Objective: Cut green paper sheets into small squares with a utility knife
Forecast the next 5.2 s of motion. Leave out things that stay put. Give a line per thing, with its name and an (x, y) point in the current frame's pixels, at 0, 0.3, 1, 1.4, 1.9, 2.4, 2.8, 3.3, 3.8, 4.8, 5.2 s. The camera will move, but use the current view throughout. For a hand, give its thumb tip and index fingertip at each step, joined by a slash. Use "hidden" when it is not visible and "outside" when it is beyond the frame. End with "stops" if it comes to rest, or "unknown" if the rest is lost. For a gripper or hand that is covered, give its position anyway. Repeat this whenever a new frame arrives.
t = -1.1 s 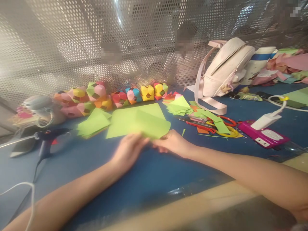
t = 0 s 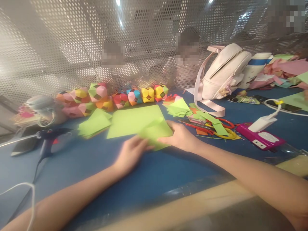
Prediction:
small green paper sheet: (156, 133) (156, 132) (160, 134) (164, 138) (162, 137) (159, 135) (159, 135) (160, 137) (156, 145) (151, 145) (153, 145)
left hand: (149, 140)/(148, 144) (147, 139)/(145, 143) (150, 140)/(150, 144) (151, 142)/(148, 150) (152, 142)/(153, 146) (149, 140)/(150, 143) (148, 140)/(148, 143) (149, 141)/(150, 145) (153, 144)/(146, 148) stops
right hand: (157, 140)/(157, 129) (162, 132)/(164, 130) (161, 134)/(160, 124) (168, 121)/(171, 122) (162, 131)/(163, 128) (160, 128)/(166, 132) (165, 122)/(168, 128) (161, 124)/(167, 129) (160, 132)/(152, 132) (149, 155)/(148, 132) (148, 163)/(150, 137)

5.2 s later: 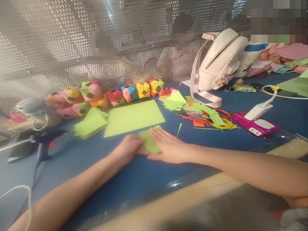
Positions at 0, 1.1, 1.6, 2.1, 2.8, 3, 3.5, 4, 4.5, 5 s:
left hand: (150, 141)/(142, 144) (150, 147)/(148, 149) (153, 147)/(148, 149) (153, 148)/(147, 148) (154, 147)/(148, 147) (154, 148)/(148, 149) (152, 147)/(148, 151) (153, 147)/(148, 150) stops
right hand: (146, 158)/(147, 133) (146, 148)/(148, 133) (147, 146)/(151, 128) (149, 145)/(152, 129) (154, 149)/(153, 128) (154, 149)/(153, 130) (160, 160)/(155, 135) (162, 161)/(155, 135) (163, 162)/(157, 136) (158, 144)/(155, 129)

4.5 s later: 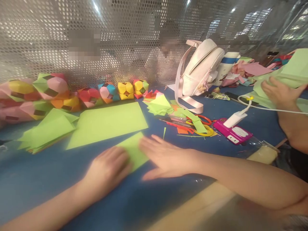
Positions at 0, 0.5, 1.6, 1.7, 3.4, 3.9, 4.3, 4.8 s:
red and black utility knife: (179, 126) (179, 126) (179, 126) (179, 126) (162, 137) (168, 141) (168, 142) (169, 143)
left hand: (130, 162)/(128, 165) (129, 162)/(128, 164) (132, 162)/(127, 163) (136, 166)/(127, 164) (131, 159)/(126, 143) (130, 155)/(130, 141) (134, 161)/(140, 147) (134, 161)/(140, 149)
right hand: (142, 185)/(137, 147) (138, 157)/(136, 137) (139, 152)/(138, 135) (146, 139)/(141, 129) (163, 139)/(160, 139) (170, 143)/(163, 142) unknown

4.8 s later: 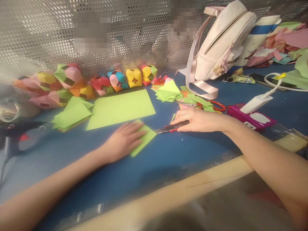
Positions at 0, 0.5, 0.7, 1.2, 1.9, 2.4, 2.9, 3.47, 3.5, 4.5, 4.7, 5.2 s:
red and black utility knife: (174, 127) (175, 129) (175, 130) (175, 130) (172, 133) (173, 135) (173, 134) (169, 139) (169, 139) (165, 147) (164, 147) (159, 152)
right hand: (177, 130)/(169, 129) (178, 134)/(171, 132) (178, 135)/(172, 132) (179, 136)/(171, 133) (177, 138)/(170, 136) (177, 140)/(170, 139) (176, 140)/(168, 137) (173, 145)/(166, 142) (173, 145)/(165, 142) (170, 151)/(163, 150) (169, 152)/(161, 151) (164, 156)/(157, 156)

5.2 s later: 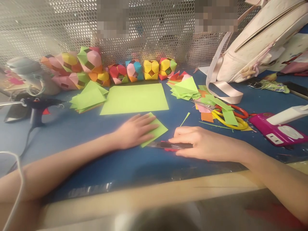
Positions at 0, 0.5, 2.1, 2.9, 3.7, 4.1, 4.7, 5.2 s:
small green paper sheet: (155, 129) (155, 129) (145, 112) (148, 121) (149, 116) (147, 115) (144, 117) (144, 111)
red and black utility knife: (172, 146) (167, 161) (207, 111) stops
left hand: (152, 137)/(158, 126) (153, 137)/(157, 126) (136, 111)/(145, 110) (138, 112)/(143, 118) (139, 115)/(141, 122) (139, 116)/(137, 122) (143, 116)/(145, 116) (140, 112)/(139, 115)
right hand: (174, 151)/(166, 150) (175, 160)/(164, 158) (161, 115)/(160, 116) (161, 115)/(165, 119) (162, 116)/(167, 121) (163, 118)/(171, 125) (162, 120)/(162, 125) (201, 105)/(209, 109)

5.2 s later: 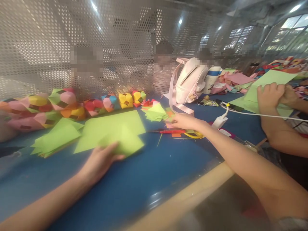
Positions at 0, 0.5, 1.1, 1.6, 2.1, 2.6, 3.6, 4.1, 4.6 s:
small green paper sheet: (124, 141) (124, 140) (120, 139) (121, 139) (115, 135) (116, 135) (117, 136) stops
scissors with yellow and red handles: (193, 132) (187, 115) (163, 154) (159, 152) (158, 140) (151, 143) (150, 146) (150, 146) (148, 145)
left hand: (121, 143)/(120, 145) (121, 143)/(120, 144) (117, 143)/(115, 144) (118, 142)/(116, 145) (107, 141)/(106, 139) (107, 143)/(106, 141) (108, 144)/(106, 141) stops
right hand: (172, 125)/(177, 127) (184, 103)/(185, 109) (151, 139)/(148, 142) (164, 152)/(160, 148) (154, 150)/(153, 128) (150, 145)/(147, 129) (148, 147)/(146, 134) (147, 147)/(146, 135) (145, 146)/(145, 135)

